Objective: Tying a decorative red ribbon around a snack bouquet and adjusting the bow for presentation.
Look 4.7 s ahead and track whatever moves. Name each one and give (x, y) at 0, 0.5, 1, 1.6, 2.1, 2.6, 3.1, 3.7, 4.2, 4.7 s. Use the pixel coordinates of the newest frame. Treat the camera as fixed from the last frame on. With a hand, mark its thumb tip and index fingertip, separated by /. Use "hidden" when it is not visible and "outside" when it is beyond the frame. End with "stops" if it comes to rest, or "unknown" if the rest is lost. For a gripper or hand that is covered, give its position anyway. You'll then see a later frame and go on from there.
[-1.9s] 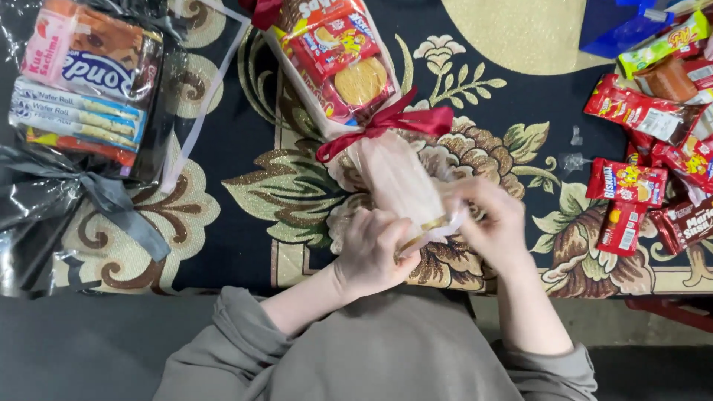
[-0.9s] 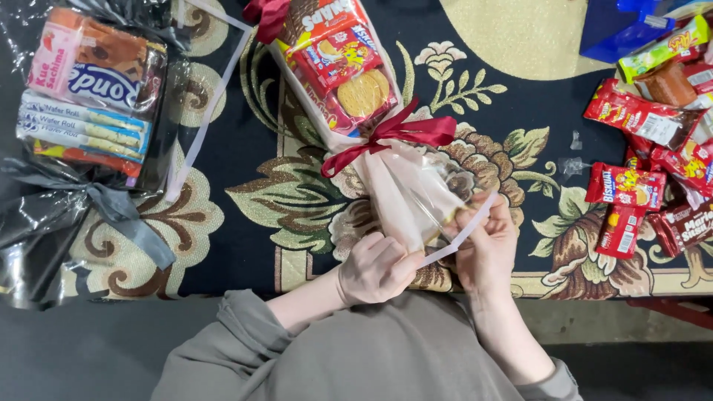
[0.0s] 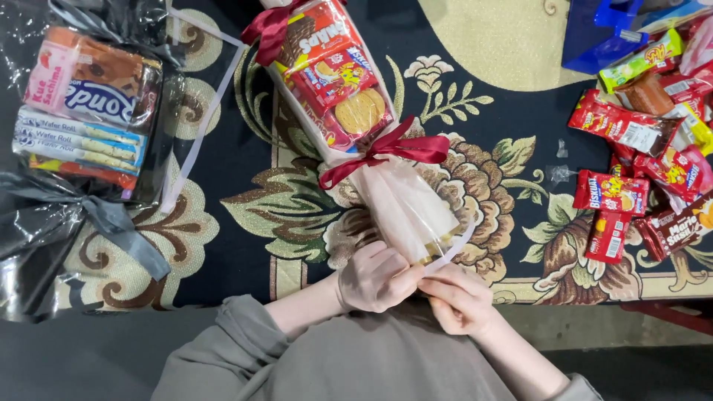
left hand: (415, 277)/(423, 267) (373, 206)/(378, 191) (383, 124)/(391, 99) (398, 117)/(411, 96) (396, 124)/(401, 102) (426, 251)/(436, 202) (368, 146)/(360, 142) (357, 187)/(355, 188) (339, 180)/(342, 191) (385, 213)/(383, 188)
right hand: (435, 292)/(422, 285) (443, 248)/(457, 244) (440, 245)/(436, 242) (473, 223)/(474, 213) (455, 238)/(461, 239) (511, 159)/(504, 149) (426, 116)/(424, 83) (406, 157)/(403, 147) (413, 155)/(416, 165) (423, 134)/(419, 135)

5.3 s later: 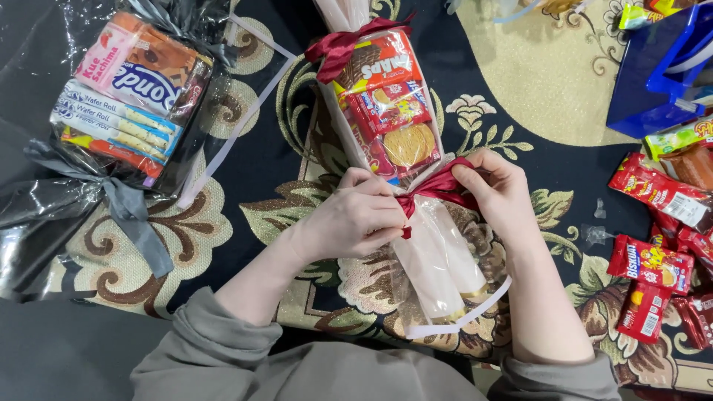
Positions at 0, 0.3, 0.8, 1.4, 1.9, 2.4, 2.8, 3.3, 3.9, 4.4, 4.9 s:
pink-wrapped snack bouquet with red ribbon bows: (393, 117) (393, 116) (393, 115) (393, 116) (390, 115) (391, 113) (392, 113) (395, 126) (411, 155) (414, 155) (411, 149)
left hand: (407, 228)/(397, 231) (404, 224)/(394, 228) (380, 224)/(354, 216) (368, 186)/(376, 185) (406, 165)/(415, 148) (406, 195)/(410, 193) (399, 189)/(408, 189) (328, 117)/(345, 130) (364, 41)/(369, 42) (346, 38)/(348, 35) (331, 51)/(335, 45)
right hand: (456, 167)/(454, 173) (461, 171)/(463, 184) (461, 171)/(461, 166) (482, 184)/(474, 178) (416, 182)/(415, 172) (414, 180)/(411, 175) (418, 186)/(420, 187) (459, 145)/(438, 123) (466, 72)/(452, 79) (452, 50)/(451, 46) (458, 53)/(459, 56)

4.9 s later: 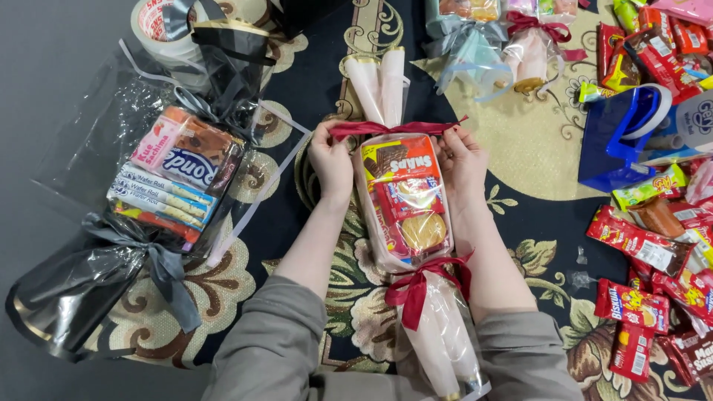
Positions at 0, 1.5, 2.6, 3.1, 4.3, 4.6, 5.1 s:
pink-wrapped snack bouquet with red ribbon bows: (412, 208) (403, 193) (400, 186) stops
left hand: (343, 130)/(345, 125) (384, 252)/(388, 251) (365, 234)/(367, 238) (366, 237)/(365, 247) (366, 246)/(370, 243) (364, 237)/(370, 237) (379, 255)/(375, 251)
right hand: (448, 129)/(448, 130) (471, 249)/(475, 246) (411, 276)/(402, 263) (455, 229)/(453, 239) (467, 250)/(465, 248) (462, 251)/(461, 263) (433, 238)/(436, 236)

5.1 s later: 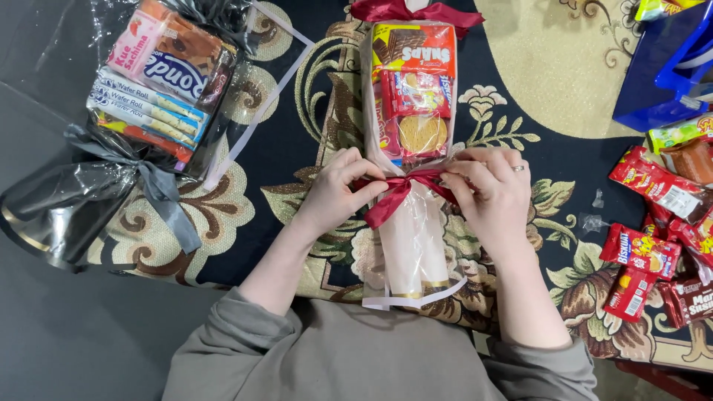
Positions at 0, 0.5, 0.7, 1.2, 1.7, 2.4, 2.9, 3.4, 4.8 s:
pink-wrapped snack bouquet with red ribbon bows: (414, 105) (415, 104) (415, 104) (416, 104) (415, 104) (415, 106) (414, 126) (414, 115) (413, 110)
left hand: (385, 186)/(382, 181) (389, 170)/(381, 172) (396, 177)/(392, 177) (386, 176)/(378, 177) (384, 168)/(376, 170) (365, 160)/(369, 157) (355, 140)/(361, 137) (396, 10)/(391, 13) outside
right hand: (446, 169)/(450, 167) (469, 174)/(463, 188) (442, 182)/(447, 170) (426, 174)/(426, 173) (443, 197)/(442, 207) (445, 220)/(444, 219) (462, 198)/(457, 197) (460, 29)/(456, 42) (469, 18)/(472, 16)

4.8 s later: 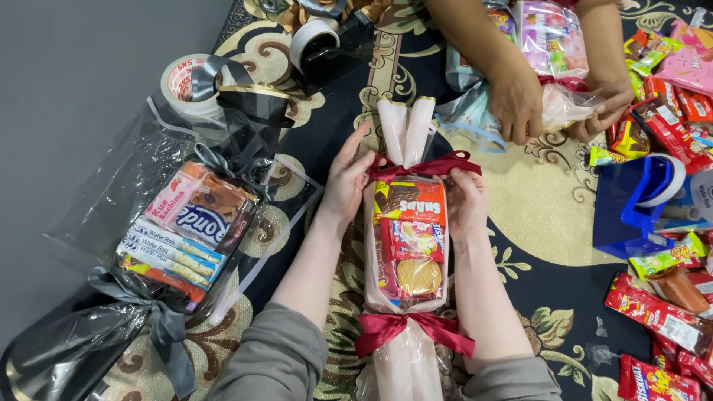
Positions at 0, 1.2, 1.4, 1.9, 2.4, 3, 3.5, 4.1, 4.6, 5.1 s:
pink-wrapped snack bouquet with red ribbon bows: (410, 247) (410, 245) (410, 245) (409, 243) (408, 242) (408, 243) (409, 239) (407, 245) (579, 315) (534, 297)
left hand: (377, 150)/(367, 121) (377, 158)/(379, 144) (371, 167)/(374, 161) (353, 161)/(367, 154) (364, 165)/(363, 171) (369, 165)/(367, 146) (340, 151)/(339, 136) (373, 265)/(367, 243) (576, 372)/(522, 298) (450, 300)/(439, 253)
right hand: (452, 173)/(454, 172) (497, 167)/(469, 163) (473, 166)/(465, 169) (490, 163)/(466, 156) (459, 169)/(457, 179) (466, 165)/(471, 153) (486, 199)/(506, 187) (440, 290)/(445, 249) (614, 371)/(629, 332) (581, 344)/(587, 314)

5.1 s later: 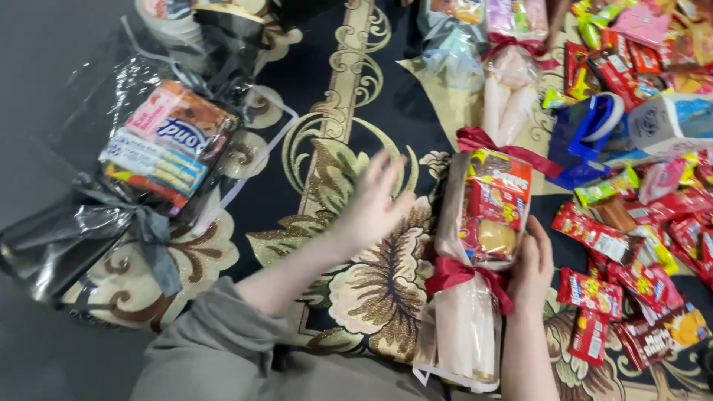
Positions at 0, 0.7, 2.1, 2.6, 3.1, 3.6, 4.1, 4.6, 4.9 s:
pink-wrapped snack bouquet with red ribbon bows: (490, 212) (494, 211) (497, 234) (468, 205) stops
black-wrapped snack bouquet with gray ribbon bows: (169, 148) (181, 159) (374, 185) (382, 190) (382, 188) stops
left hand: (412, 195)/(404, 157) (176, 140)/(127, 129) (384, 174)/(338, 169) (379, 175)/(335, 148) (386, 147)/(376, 129) (393, 147)/(388, 147) (461, 202)/(473, 164) (440, 249)/(425, 240) (427, 249)/(422, 239)
right hand: (524, 238)/(531, 218) (520, 232)/(522, 222) (523, 256)/(535, 241) (509, 215)/(509, 202) (552, 161)/(567, 147) (531, 181)/(551, 155) (514, 144)/(506, 147) (501, 249)/(497, 248) (491, 270)/(487, 265)

